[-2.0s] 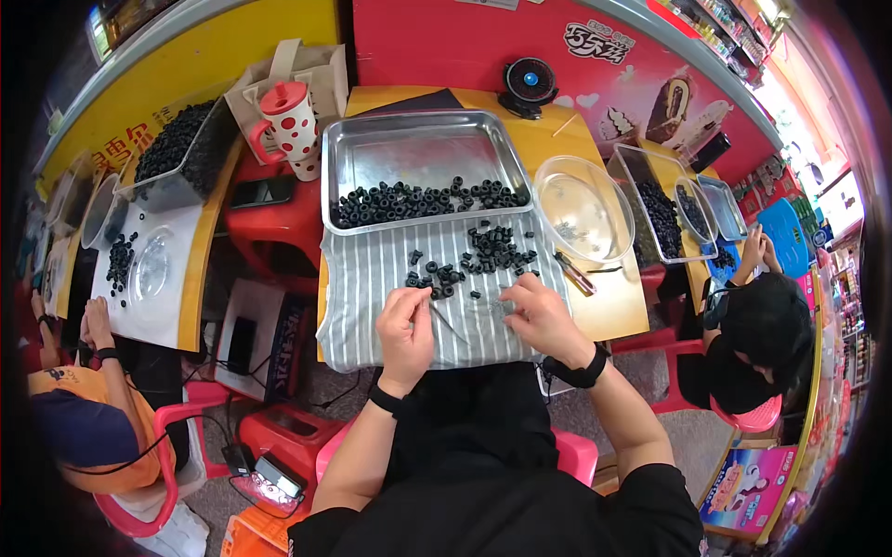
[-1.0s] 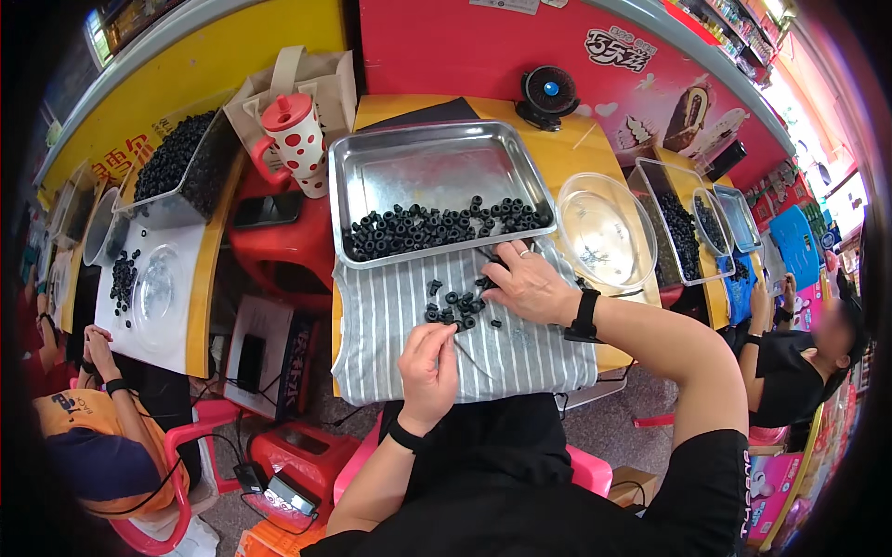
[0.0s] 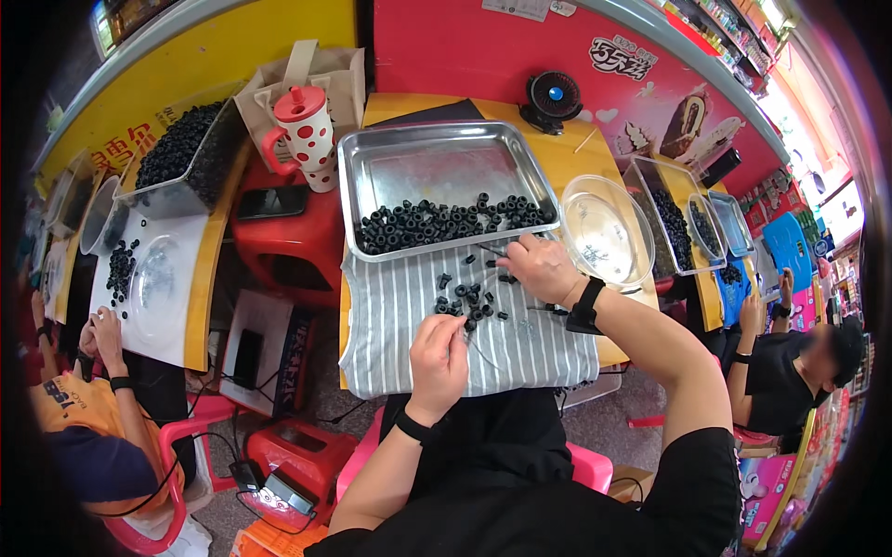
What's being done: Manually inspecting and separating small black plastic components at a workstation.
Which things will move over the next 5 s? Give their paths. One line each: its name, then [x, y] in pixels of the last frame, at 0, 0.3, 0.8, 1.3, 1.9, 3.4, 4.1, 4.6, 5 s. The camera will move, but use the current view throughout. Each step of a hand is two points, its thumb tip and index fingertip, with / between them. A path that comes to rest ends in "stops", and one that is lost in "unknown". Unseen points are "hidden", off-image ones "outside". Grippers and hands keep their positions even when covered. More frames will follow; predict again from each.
handful of small black plastic parts: [505, 255] [569, 305] [656, 379] hidden hidden hidden hidden hidden hidden
black plastic ring component: hidden hidden hidden hidden hidden [463, 355] [418, 351] [440, 383] [467, 365]
left hand: [457, 333]/[463, 320] [452, 326]/[460, 317] [445, 325]/[452, 316] [445, 322]/[451, 314] [452, 325]/[459, 317] [445, 350]/[458, 339] [411, 353]/[423, 333] [432, 384]/[443, 370] [458, 369]/[467, 352]
right hand: [501, 267]/[517, 260] [537, 230]/[548, 235] [663, 354]/[654, 367] [623, 354]/[619, 357] [623, 356]/[624, 355] [485, 371]/[490, 359] [497, 403]/[504, 401] [505, 443]/[512, 438] [523, 372]/[525, 370]

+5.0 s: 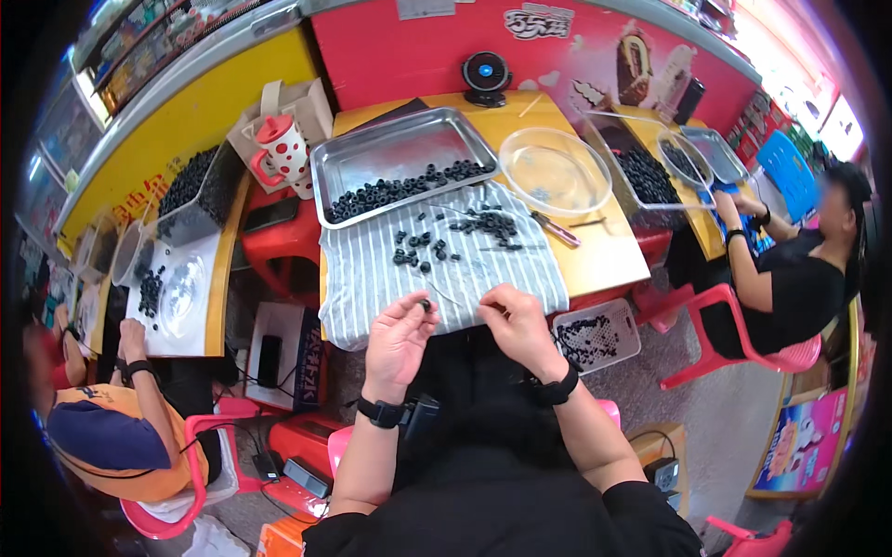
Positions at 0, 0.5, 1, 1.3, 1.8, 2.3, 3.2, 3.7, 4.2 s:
black plastic ring component: [425, 305] [445, 300] [446, 300] [446, 301] [441, 303] [442, 306] [440, 297] stops
left hand: [416, 308]/[423, 293] [437, 303]/[445, 287] [439, 305]/[446, 290] [439, 305]/[447, 291] [436, 309]/[444, 295] [437, 311]/[446, 297] [434, 301]/[442, 286] stops
right hand: [483, 308]/[486, 307] [497, 285]/[499, 276] [494, 284]/[493, 279] [490, 285]/[486, 281] [451, 308]/[449, 304] [450, 310]/[451, 306] [448, 303]/[445, 291] [474, 261]/[468, 256] [461, 275]/[460, 269]

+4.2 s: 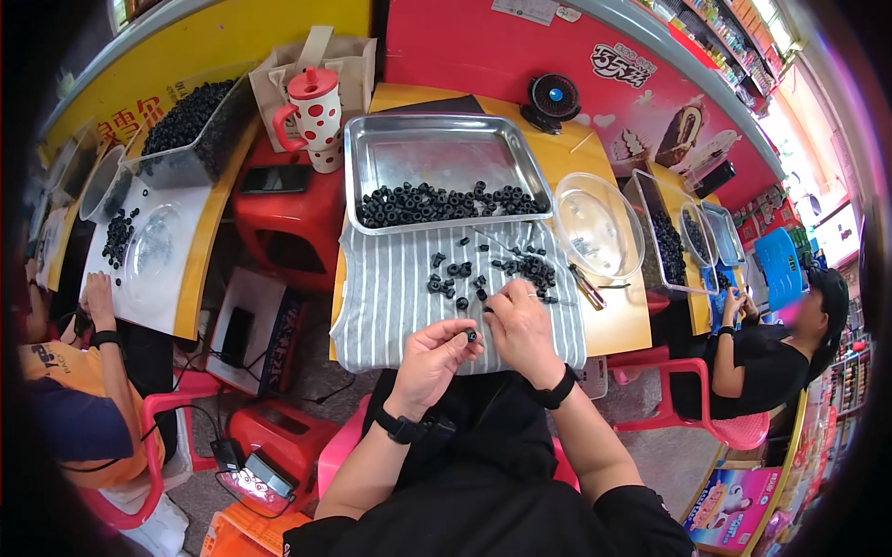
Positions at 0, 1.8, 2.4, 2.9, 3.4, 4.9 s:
black plastic ring component: [471, 336] [486, 359] [485, 365] [487, 365] [485, 371] [521, 361]
left hand: [460, 337]/[472, 323] [478, 363]/[489, 347] [478, 368]/[489, 354] [480, 370]/[494, 356] [484, 374]/[496, 368] [493, 360]/[501, 338]
right hand: [491, 314]/[493, 308] [493, 370]/[500, 367] [487, 376]/[498, 371] [482, 377]/[501, 370] [488, 379]/[503, 375] [525, 364]/[532, 357]

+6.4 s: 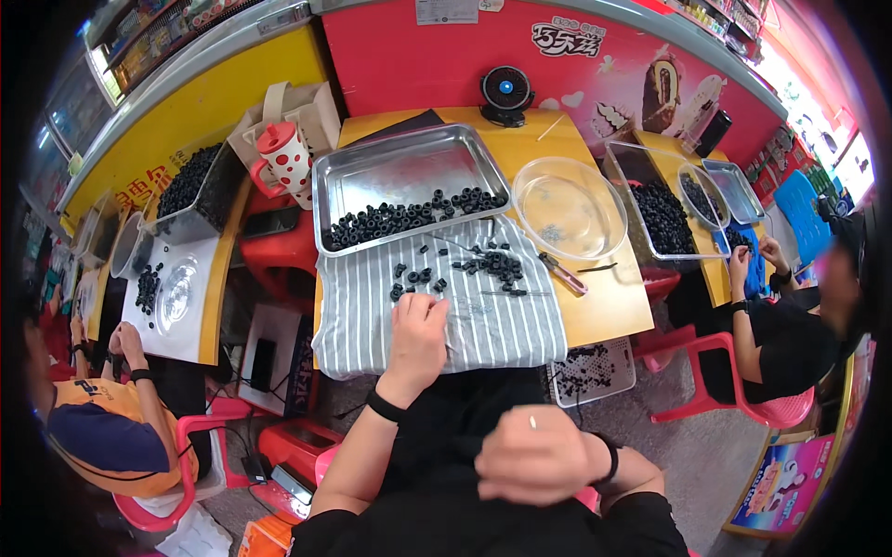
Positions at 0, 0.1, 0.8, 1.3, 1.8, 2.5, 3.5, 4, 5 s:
black plastic ring component: hidden hidden [437, 325] [414, 318] [443, 344] [450, 366] [418, 335] [424, 339] [465, 353]
small black plastic insert: hidden hidden hidden hidden hidden hidden [477, 324] [496, 334] hidden
left hand: [439, 327]/[446, 309] [433, 324]/[439, 310] [438, 326]/[437, 318] [423, 318]/[418, 307] [439, 348]/[442, 332] [442, 368]/[450, 349] [414, 340]/[420, 325] [417, 343]/[425, 330] [456, 357]/[464, 342]
right hand: [502, 500]/[494, 492] [482, 430]/[485, 417] [490, 350]/[494, 347] [461, 309]/[466, 304] [456, 353]/[461, 349] [464, 358]/[470, 356] [474, 327]/[478, 322] [511, 328]/[513, 325] [470, 361]/[474, 355]

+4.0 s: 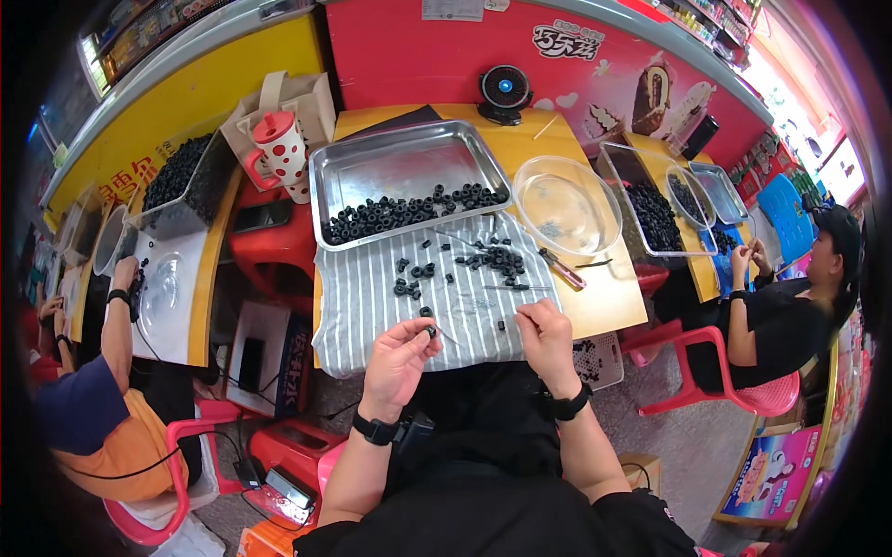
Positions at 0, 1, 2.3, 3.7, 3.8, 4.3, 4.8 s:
black plastic ring component: [431, 331] [473, 344] [468, 341] [446, 333] [445, 330] [444, 334] [454, 336]
left hand: [424, 335]/[431, 322] [463, 349]/[471, 334] [461, 342]/[476, 329] [434, 323]/[457, 319] [433, 322]/[457, 316] [431, 323]/[454, 319] [436, 323]/[459, 309]
right hand: [515, 319]/[517, 317] [478, 352]/[483, 346] [464, 352]/[479, 347] [466, 352]/[480, 353] [464, 353]/[479, 354] [462, 355]/[476, 357] [461, 351]/[462, 325]

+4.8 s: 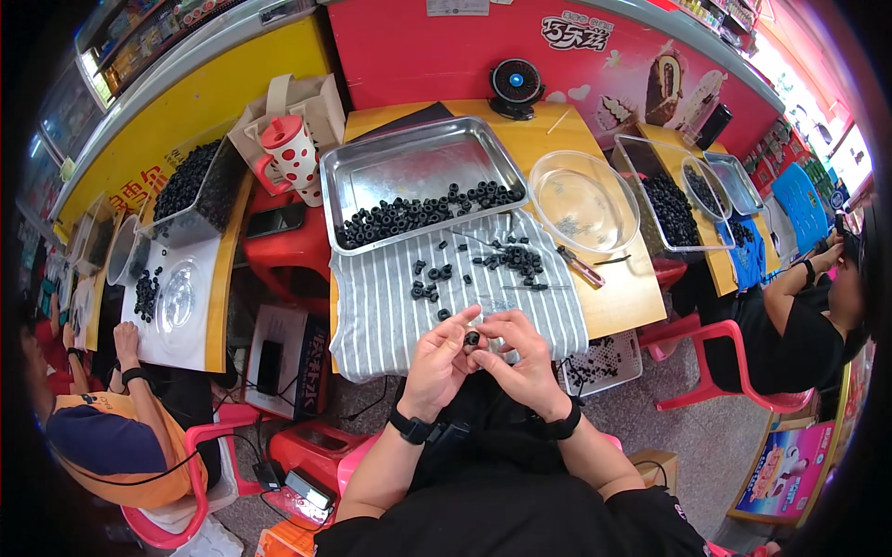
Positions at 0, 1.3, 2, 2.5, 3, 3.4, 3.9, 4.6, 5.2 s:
left hand: [455, 326]/[477, 310] [472, 340]/[482, 311] [474, 346]/[484, 324] [473, 345]/[482, 327] [477, 335]/[483, 320] [480, 345]/[488, 330] [476, 334]/[485, 322] [473, 338]/[483, 317] [480, 344]/[493, 312]
right hand: [480, 353]/[481, 328] [480, 359]/[474, 342] [483, 358]/[484, 344] [496, 353]/[497, 345] [495, 342]/[495, 335] [494, 352]/[495, 346] [491, 340]/[495, 335] [493, 335]/[495, 332] [491, 334]/[490, 327]

